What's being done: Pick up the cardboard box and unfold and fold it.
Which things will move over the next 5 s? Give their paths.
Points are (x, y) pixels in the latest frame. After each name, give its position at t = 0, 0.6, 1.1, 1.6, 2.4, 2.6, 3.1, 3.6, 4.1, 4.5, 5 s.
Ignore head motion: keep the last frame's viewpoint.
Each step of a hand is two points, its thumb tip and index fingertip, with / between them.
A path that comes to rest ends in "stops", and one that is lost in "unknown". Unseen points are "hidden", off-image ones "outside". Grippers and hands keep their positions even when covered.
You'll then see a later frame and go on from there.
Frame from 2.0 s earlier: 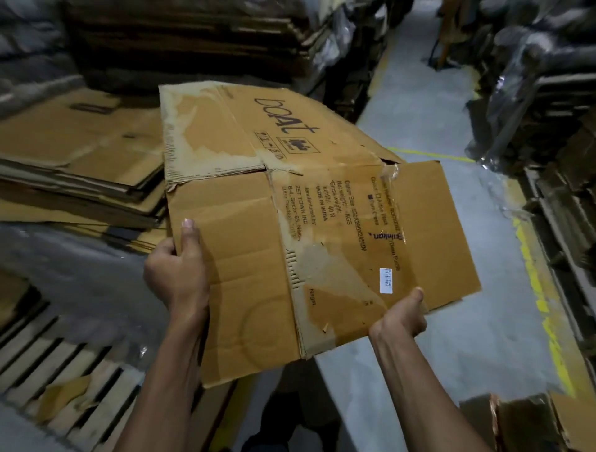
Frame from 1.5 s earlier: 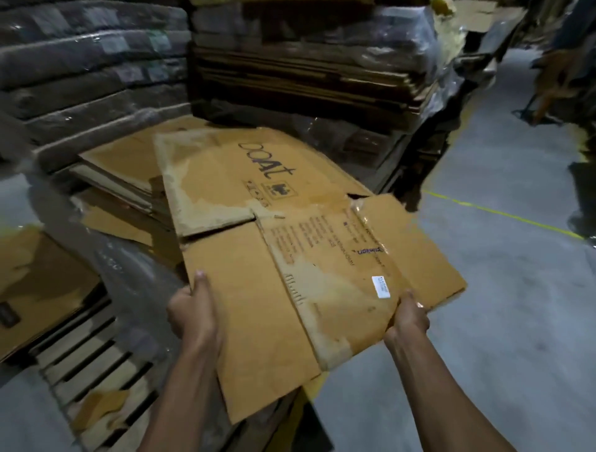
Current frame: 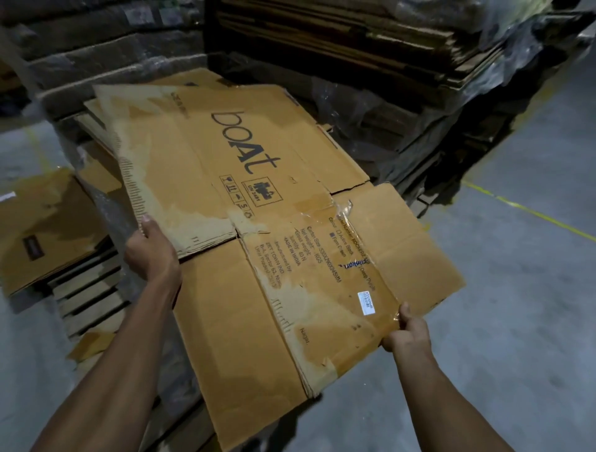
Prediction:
flattened boAt cardboard box: (275, 228) (236, 141) (219, 139) (208, 114) (202, 113) (201, 110) (214, 117) (214, 117) hidden hidden hidden
left hand: (140, 216)/(154, 232) (109, 159)/(126, 175) (129, 170)/(128, 183) (146, 138)/(135, 146) (167, 154)/(142, 155) (170, 152)/(156, 152) (313, 194)/(310, 188) (488, 373)/(473, 353) unknown
right hand: (399, 298)/(389, 303) (364, 195)/(359, 199) (318, 171)/(318, 166) (288, 133)/(291, 131) (244, 163)/(267, 144) (247, 162)/(269, 145) (346, 205)/(365, 209) outside unknown

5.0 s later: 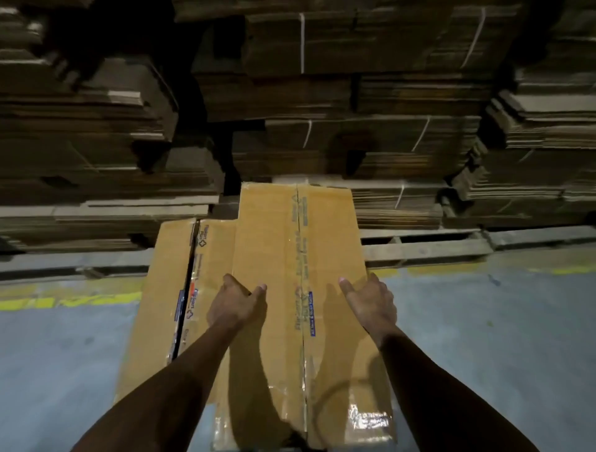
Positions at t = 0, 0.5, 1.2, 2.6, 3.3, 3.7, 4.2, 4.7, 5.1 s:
taped brown cardboard box: (302, 312) (289, 312) (276, 388) outside outside outside outside outside outside
left hand: (264, 283)/(234, 286) (273, 279)/(245, 304) outside outside outside outside outside outside outside
right hand: (342, 276)/(366, 278) (338, 280)/(362, 284) (336, 419)/(380, 342) outside outside outside outside outside outside

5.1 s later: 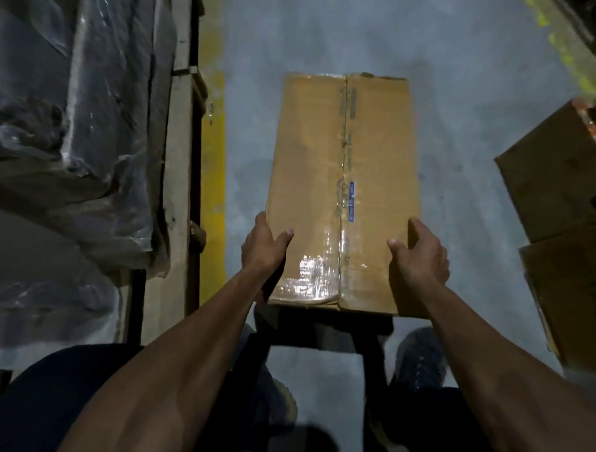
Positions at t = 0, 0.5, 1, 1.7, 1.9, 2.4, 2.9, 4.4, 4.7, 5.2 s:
taped brown cardboard box: (345, 196) (344, 189) (346, 194) (356, 245) (361, 310) (387, 245) (414, 198) (365, 273) (363, 241) (355, 215)
left hand: (287, 228)/(270, 219) (298, 256)/(281, 226) (296, 298)/(279, 248) (294, 252)/(259, 200) (275, 222)/(237, 161) (293, 151)/(229, 18) (279, 320)/(240, 137) (294, 204)/(255, 188) (283, 257)/(260, 247) (285, 194)/(256, 216)
right hand: (393, 236)/(414, 217) (387, 260)/(413, 238) (378, 306)/(407, 264) (435, 266)/(465, 229) (505, 241)/(533, 202) outside (509, 263)/outside (470, 235)/(506, 227) (416, 291)/(434, 292) (430, 225)/(440, 246)

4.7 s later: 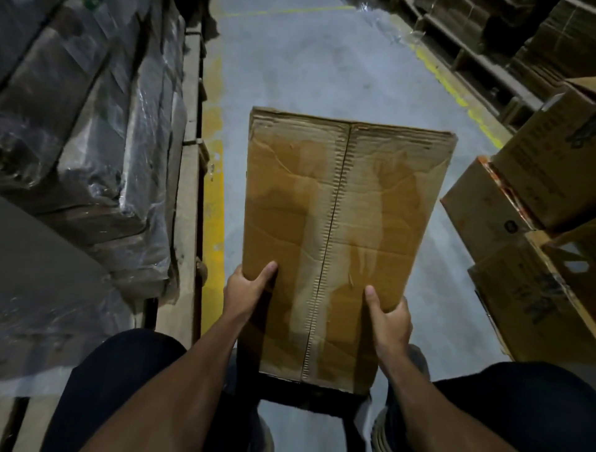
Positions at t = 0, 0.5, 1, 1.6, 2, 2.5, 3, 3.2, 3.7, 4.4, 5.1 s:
taped brown cardboard box: (331, 252) (325, 237) (318, 254) (316, 254) (307, 251) (316, 254) (313, 254) (313, 254) (321, 252) (324, 258) (317, 255)
left hand: (276, 260)/(258, 263) (276, 223)/(255, 242) (281, 255)/(258, 237) (321, 259)/(305, 253) (265, 263)/(261, 251) (259, 278)/(252, 283) (257, 278)/(250, 289) (257, 279)/(250, 289) (259, 279)/(251, 290) (255, 278)/(248, 292) (284, 281)/(276, 257)
right hand: (369, 284)/(386, 289) (375, 239)/(387, 256) (355, 257)/(372, 258) (355, 258)/(373, 260) (354, 257)/(373, 259) (356, 258)/(374, 259) (304, 259)/(318, 234) (311, 270)/(316, 246) (386, 246)/(398, 205) (406, 264)/(410, 275) (376, 267)/(383, 273)

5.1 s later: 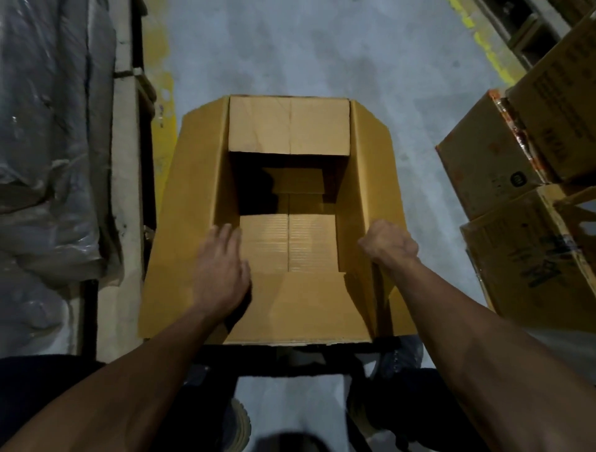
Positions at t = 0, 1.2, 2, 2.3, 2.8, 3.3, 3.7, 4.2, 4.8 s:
taped brown cardboard box: (289, 224) (279, 204) (276, 239) (275, 245) (282, 217) (277, 194) (285, 173) (288, 190) (281, 211)
left hand: (247, 257)/(236, 227) (308, 274)/(285, 290) (293, 357)/(274, 347) (300, 293)/(281, 303) (273, 150)/(274, 167) (281, 122)/(277, 125) (295, 93)/(282, 64) (291, 110)/(283, 98) (230, 188)/(209, 170)
right hand: (361, 237)/(370, 244) (352, 237)/(362, 238) (353, 265)/(357, 266) (355, 255)/(360, 262) (342, 165)/(361, 155) (342, 170)/(353, 161) (341, 169)/(352, 159) (341, 170)/(352, 161) (345, 211)/(358, 208)

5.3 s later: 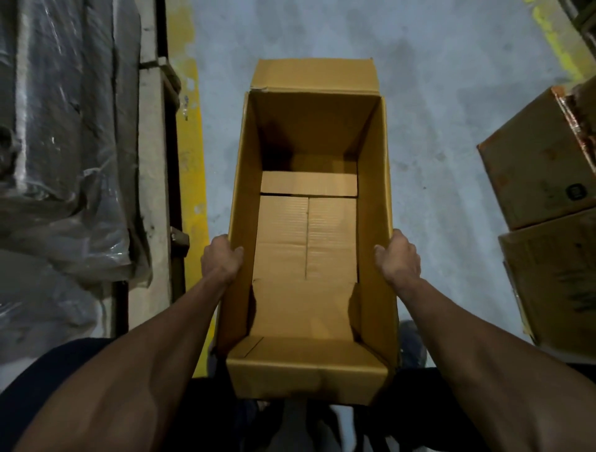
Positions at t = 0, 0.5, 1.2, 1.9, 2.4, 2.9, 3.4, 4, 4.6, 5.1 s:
taped brown cardboard box: (307, 238) (315, 247) (329, 262) (339, 230) (341, 222) (343, 222) (358, 249) (355, 244) (409, 244) (464, 281)
left hand: (241, 245)/(233, 247) (232, 244)/(229, 247) (206, 238)/(202, 238) (348, 336)/(347, 291) (359, 347)/(339, 328) (366, 336)/(344, 332) (288, 232)/(271, 166) (212, 213)/(199, 206) (269, 269)/(266, 251) (378, 411)/(341, 310)
right hand: (378, 244)/(387, 238) (406, 240)/(413, 233) (474, 261)/(476, 262) (494, 232)/(500, 232) (495, 231)/(502, 228) (497, 223)/(504, 222) (498, 237)/(502, 238) (514, 254)/(507, 244) (552, 210)/(559, 211) (523, 215)/(514, 201)

